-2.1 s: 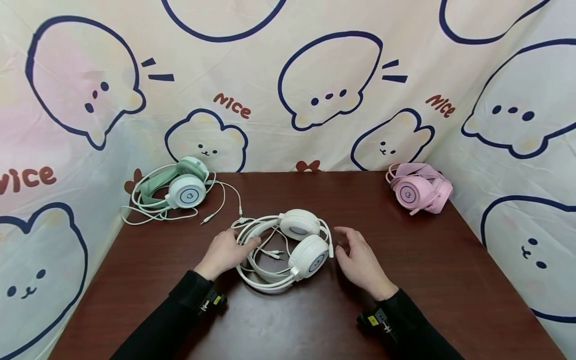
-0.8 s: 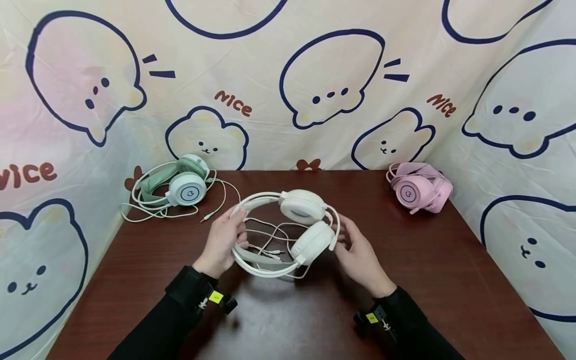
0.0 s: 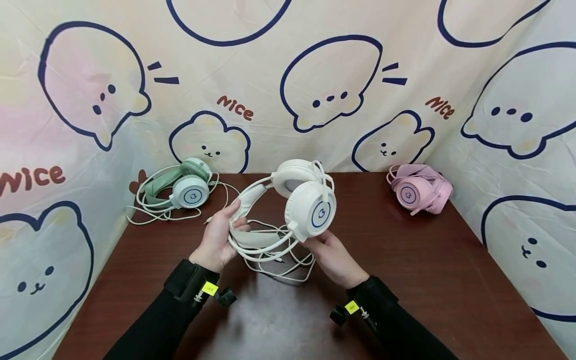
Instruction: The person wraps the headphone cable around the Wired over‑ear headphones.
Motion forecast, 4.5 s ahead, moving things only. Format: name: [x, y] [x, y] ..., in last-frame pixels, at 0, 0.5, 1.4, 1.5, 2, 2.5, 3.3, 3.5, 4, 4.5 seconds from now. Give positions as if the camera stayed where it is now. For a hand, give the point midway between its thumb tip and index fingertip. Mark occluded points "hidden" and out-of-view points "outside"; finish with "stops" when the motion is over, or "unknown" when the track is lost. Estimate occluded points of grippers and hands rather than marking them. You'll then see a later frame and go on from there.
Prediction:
white wired over-ear headphones: [284, 210] [273, 204] [272, 212] [273, 211] [269, 215] [253, 205] [264, 232] [265, 243] [277, 262] [288, 271]
left hand: [251, 197] [243, 198] [235, 198] [233, 193] [229, 188] [216, 178] [242, 197] [250, 207] [265, 237] [277, 241]
right hand: [307, 226] [335, 219] [301, 248] [301, 249] [301, 257] [325, 259] [354, 201] [352, 201] [331, 206] [318, 219]

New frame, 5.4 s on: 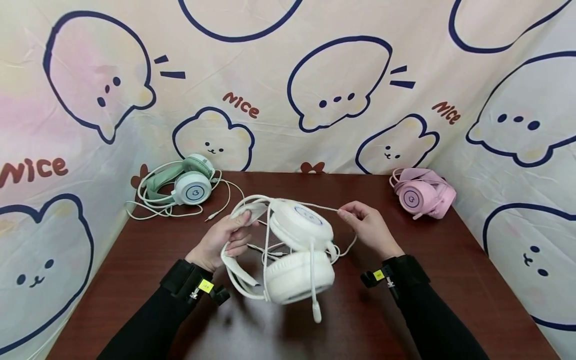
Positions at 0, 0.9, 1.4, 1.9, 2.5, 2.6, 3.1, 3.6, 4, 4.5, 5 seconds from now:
white wired over-ear headphones: [281, 252] [269, 202] [253, 194] [257, 201] [262, 209] [263, 210] [251, 205] [237, 195] [244, 204] [263, 233] [274, 256]
left hand: [262, 218] [239, 204] [229, 208] [224, 203] [226, 203] [228, 202] [220, 186] [205, 178] [214, 182] [242, 200] [263, 220]
right hand: [349, 212] [337, 229] [331, 235] [320, 249] [314, 250] [316, 248] [337, 247] [359, 247] [364, 240] [362, 215] [356, 206]

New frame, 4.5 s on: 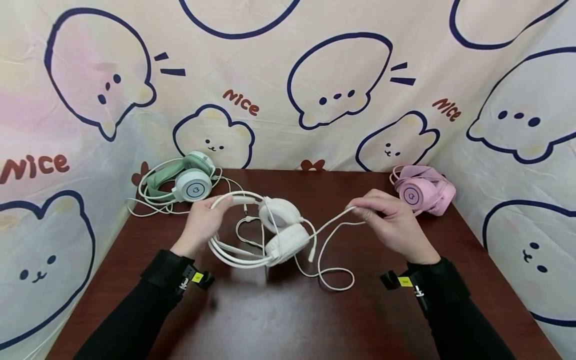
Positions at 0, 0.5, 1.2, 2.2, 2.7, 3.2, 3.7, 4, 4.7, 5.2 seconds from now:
white wired over-ear headphones: [263, 230] [274, 253] [298, 273] [281, 248] [267, 210] [246, 195] [254, 201] [259, 206] [250, 206] [258, 216]
left hand: [242, 197] [263, 217] [288, 225] [257, 209] [235, 211] [225, 215] [227, 218] [231, 219] [222, 203] [228, 204]
right hand: [362, 211] [356, 203] [332, 217] [347, 212] [347, 220] [341, 243] [327, 260] [324, 260] [363, 239] [374, 229]

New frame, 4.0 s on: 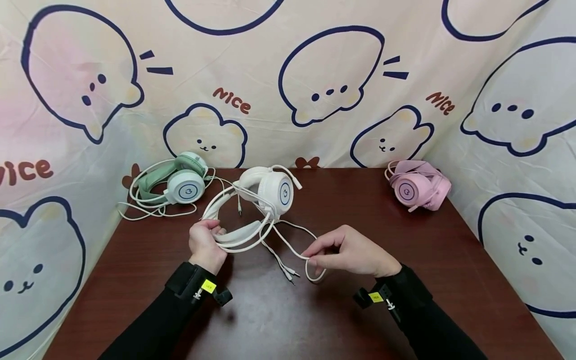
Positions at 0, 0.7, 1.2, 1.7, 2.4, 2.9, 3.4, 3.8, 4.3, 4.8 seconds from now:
white wired over-ear headphones: [252, 207] [242, 207] [251, 217] [269, 246] [295, 271] [290, 277] [274, 267] [258, 229] [241, 188] [250, 195]
left hand: [224, 220] [215, 204] [221, 205] [244, 223] [273, 236] [270, 231] [249, 222] [231, 212] [228, 206] [223, 211]
right hand: [318, 261] [357, 238] [368, 227] [346, 206] [324, 213] [332, 210] [351, 200] [350, 209] [331, 235] [315, 255]

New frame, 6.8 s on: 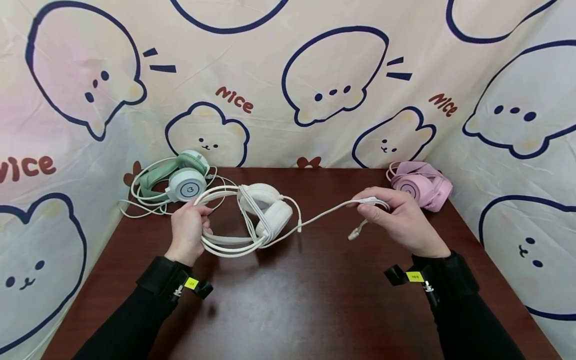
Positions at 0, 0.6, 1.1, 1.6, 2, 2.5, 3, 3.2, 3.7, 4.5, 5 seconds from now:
white wired over-ear headphones: [247, 219] [265, 241] [287, 263] [298, 273] [287, 279] [275, 264] [271, 211] [272, 209] [281, 222] [286, 233] [284, 234]
left hand: [220, 204] [241, 217] [266, 232] [278, 234] [267, 229] [252, 227] [238, 221] [240, 218] [255, 215] [261, 218] [250, 212]
right hand: [365, 206] [362, 192] [340, 189] [326, 205] [338, 206] [344, 212] [333, 234] [327, 243] [317, 269] [315, 281] [335, 268]

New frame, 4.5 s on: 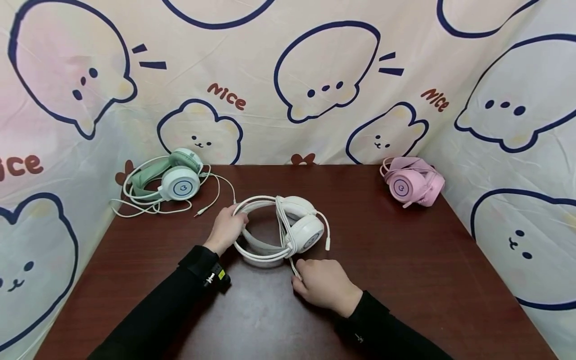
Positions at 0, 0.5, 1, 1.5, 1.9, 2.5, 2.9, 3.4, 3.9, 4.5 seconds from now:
white wired over-ear headphones: [280, 230] [278, 231] [278, 230] [284, 223] [287, 221] [312, 194] [359, 179] stops
left hand: [255, 216] [244, 209] [274, 259] [270, 224] [257, 209] [255, 210] [251, 211] [195, 181] [177, 193] [180, 204]
right hand: [309, 277] [328, 264] [322, 201] [320, 225] [302, 232] [320, 206] [364, 187] [341, 218] [324, 246] [331, 246]

